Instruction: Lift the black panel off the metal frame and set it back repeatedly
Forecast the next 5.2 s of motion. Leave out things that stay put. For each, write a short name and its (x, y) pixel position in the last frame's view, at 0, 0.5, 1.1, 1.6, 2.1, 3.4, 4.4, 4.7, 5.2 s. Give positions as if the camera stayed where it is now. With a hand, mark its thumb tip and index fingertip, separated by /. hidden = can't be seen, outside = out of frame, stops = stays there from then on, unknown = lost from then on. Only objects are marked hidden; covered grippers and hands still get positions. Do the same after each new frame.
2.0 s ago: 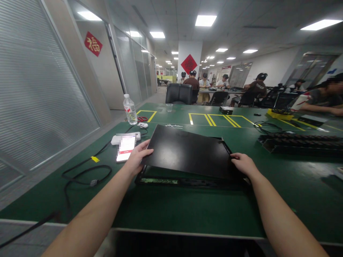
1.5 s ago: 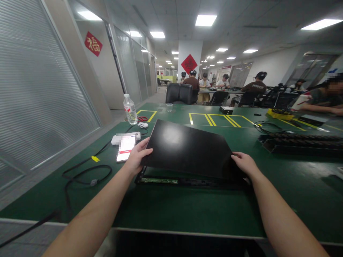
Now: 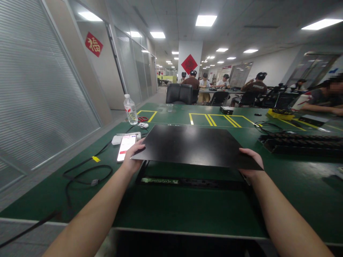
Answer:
flat black panel: (193, 144) (219, 139) (251, 138) (254, 142) (252, 141) (248, 142) stops
left hand: (146, 145)/(150, 138) (152, 146)/(149, 142) (158, 157)/(157, 152) (157, 158)/(158, 156) stops
right hand: (238, 149)/(233, 150) (254, 148)/(252, 144) (262, 149)/(269, 151) (265, 151)/(271, 150) (260, 152)/(268, 153) (253, 152)/(256, 151) stops

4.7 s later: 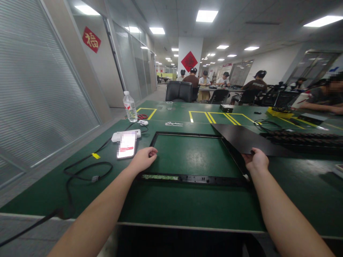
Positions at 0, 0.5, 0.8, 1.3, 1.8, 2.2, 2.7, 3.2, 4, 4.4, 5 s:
flat black panel: (247, 138) (247, 139) (247, 138) (245, 137) (229, 132) (209, 137) (193, 144) (179, 144) (188, 148) (189, 150) (190, 151)
left hand: (156, 155)/(158, 154) (157, 155)/(158, 154) (156, 156)/(158, 155) (157, 154)/(158, 154) (154, 147)/(154, 146) (146, 140)/(152, 141) (146, 143)/(149, 137) (135, 139)/(138, 133) (150, 145)/(152, 140) (151, 147)/(153, 142) (155, 148)/(154, 144)
right hand: (250, 149)/(254, 148) (250, 149)/(253, 148) (249, 148)/(253, 148) (252, 146)/(255, 144) (257, 146)/(260, 141) (257, 147)/(252, 137) (241, 151)/(235, 145) (233, 151)/(227, 145) (238, 148)/(235, 147) stops

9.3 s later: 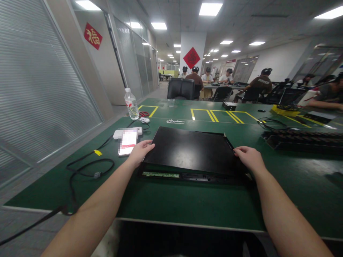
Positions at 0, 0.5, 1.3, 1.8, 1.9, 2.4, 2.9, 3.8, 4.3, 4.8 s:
left hand: (156, 145)/(154, 141) (156, 146)/(154, 142) (157, 145)/(154, 142) (157, 146)/(154, 142) (157, 146)/(154, 142) (155, 142)/(153, 139) (156, 149)/(155, 146) (155, 150)/(155, 149) stops

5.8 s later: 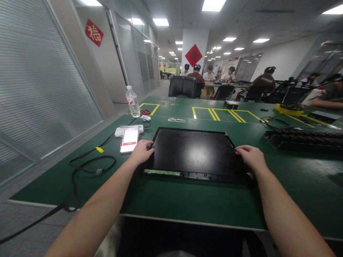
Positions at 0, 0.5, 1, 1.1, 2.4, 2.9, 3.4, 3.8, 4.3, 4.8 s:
flat black panel: (193, 150) (193, 150) (192, 152) (192, 151) (191, 146) (192, 145) (191, 145) (191, 144) (191, 143) (198, 136)
left hand: (153, 149)/(154, 144) (151, 149)/(153, 149) (148, 151)/(150, 149) (148, 150)/(150, 149) (155, 143)/(150, 137) (156, 141)/(154, 138) (157, 138)/(156, 135) (155, 137)/(156, 133) (156, 140)/(157, 132) (153, 135)/(152, 126)
right hand: (238, 150)/(236, 150) (238, 151)/(235, 150) (238, 150)/(235, 150) (238, 151)/(235, 150) (238, 151)/(235, 150) (238, 151)/(235, 151) (237, 151)/(235, 151) (237, 151)/(235, 151) (238, 150)/(236, 149) (240, 143)/(237, 141)

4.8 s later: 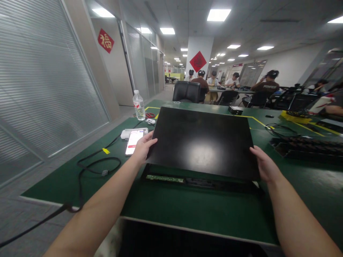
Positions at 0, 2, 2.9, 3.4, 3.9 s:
flat black panel: (203, 141) (245, 135) hidden hidden hidden
left hand: (159, 139)/(158, 130) (134, 144)/(126, 134) (133, 149)/(126, 137) (134, 150)/(127, 138) (132, 146)/(130, 139)
right hand: (246, 149)/(242, 147) (265, 152)/(276, 149) unknown

